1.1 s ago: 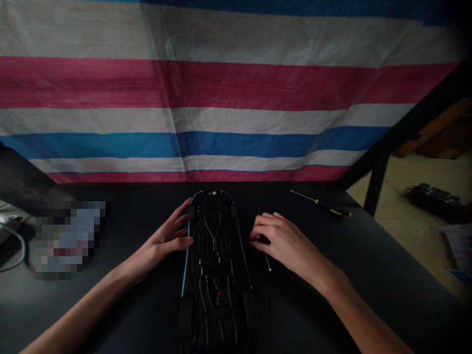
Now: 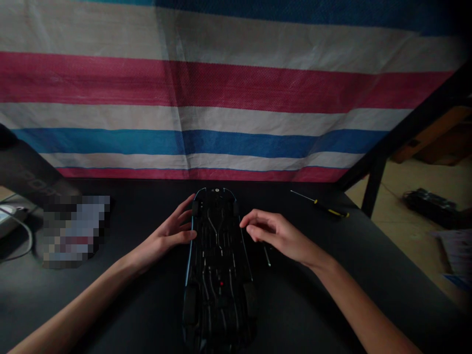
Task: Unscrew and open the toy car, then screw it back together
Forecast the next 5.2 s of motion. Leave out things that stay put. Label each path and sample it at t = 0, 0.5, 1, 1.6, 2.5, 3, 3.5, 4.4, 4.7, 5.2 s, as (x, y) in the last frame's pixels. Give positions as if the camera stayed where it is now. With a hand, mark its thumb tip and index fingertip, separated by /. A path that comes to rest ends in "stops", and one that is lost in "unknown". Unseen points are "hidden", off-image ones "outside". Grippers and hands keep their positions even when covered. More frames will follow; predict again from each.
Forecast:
small black screwdriver: (264, 248) (260, 234) (260, 222) (261, 223) (261, 226) (254, 220) (251, 220) (254, 218) (253, 214) (250, 215)
right hand: (247, 229)/(241, 229) (252, 220)/(248, 215) (265, 224)/(276, 208) (266, 228)/(277, 212) (267, 231)/(276, 214) (253, 221)/(241, 214) (241, 214)/(242, 215) (243, 217)/(235, 217) (246, 215)/(241, 213) (238, 217)/(239, 215)

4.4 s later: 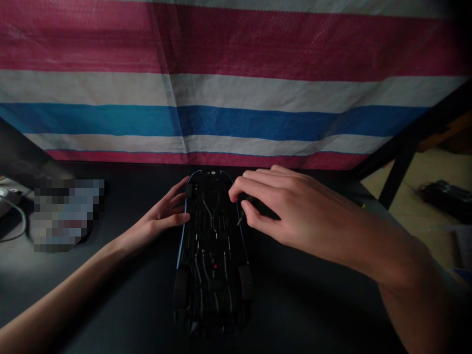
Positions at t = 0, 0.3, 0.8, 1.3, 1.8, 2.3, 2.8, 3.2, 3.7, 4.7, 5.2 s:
small black screwdriver: (254, 207) (254, 203) (250, 204) (250, 204) (248, 203) (249, 208) (250, 204) (255, 203) (251, 197) (283, 228) (281, 230)
right hand: (242, 206)/(232, 206) (245, 204)/(240, 201) (235, 206)/(238, 203) (238, 205)/(232, 200) (234, 204)/(228, 200) (232, 205)/(231, 200) (238, 193)/(245, 197) (246, 203)/(245, 201) (244, 202)/(243, 200) (276, 241)/(273, 240) (275, 238)/(266, 235)

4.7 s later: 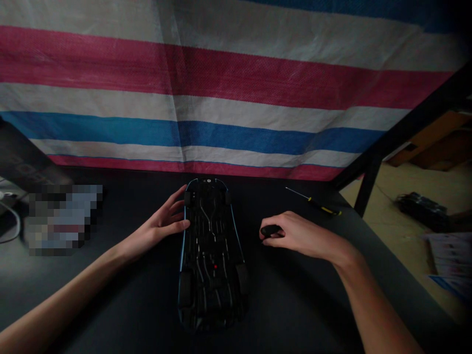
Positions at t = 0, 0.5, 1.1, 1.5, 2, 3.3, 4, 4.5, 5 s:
small black screwdriver: (270, 232) (268, 234) (266, 229) (211, 230) (200, 228) (202, 226) (208, 191) (199, 210) (196, 217)
left hand: (189, 220)/(187, 186) (188, 221)/(186, 185) (194, 225)/(191, 189) (192, 224)/(192, 189) (190, 227)/(192, 190) (191, 226)/(192, 189) (198, 228)/(198, 188) (201, 227)/(204, 193) (201, 227)/(203, 195)
right hand: (264, 243)/(261, 243) (263, 241)/(255, 239) (255, 237)/(254, 237) (206, 245)/(198, 240) (195, 240)/(188, 237) (193, 239)/(186, 237) (202, 186)/(203, 194) (189, 222)/(191, 219) (186, 230)/(186, 225)

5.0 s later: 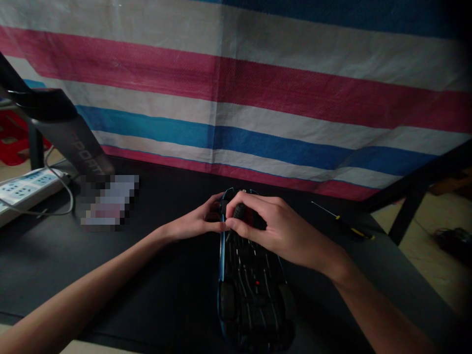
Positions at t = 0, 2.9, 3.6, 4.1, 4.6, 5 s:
small black screwdriver: (238, 216) (241, 232) (240, 229) (238, 231) (237, 223) (237, 225)
right hand: (229, 227)/(228, 222) (227, 232)/(218, 221) (224, 229)/(222, 226) (219, 234)/(220, 225) (225, 225)/(222, 218) (224, 222)/(218, 214)

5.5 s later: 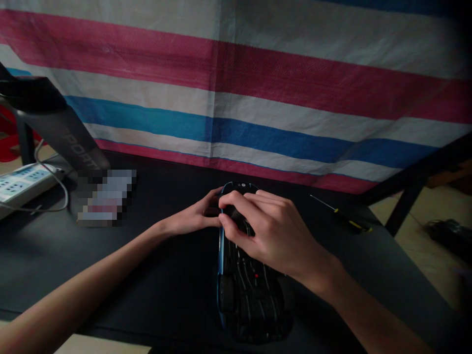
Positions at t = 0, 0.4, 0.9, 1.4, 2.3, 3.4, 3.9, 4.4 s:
small black screwdriver: (237, 219) (238, 220) (240, 224) (241, 223) (291, 213) hidden hidden hidden
left hand: (228, 223)/(231, 187) (229, 223)/(229, 187) (230, 223)/(231, 187) (229, 222)/(231, 188) (227, 213)/(229, 181) (218, 194)/(222, 188) (214, 197)/(219, 187) (212, 203)/(220, 199)
right hand: (225, 219)/(221, 211) (222, 222)/(221, 214) (230, 223)/(218, 211) (231, 218)/(223, 213) (300, 183)/(287, 198) (271, 208)/(270, 210) stops

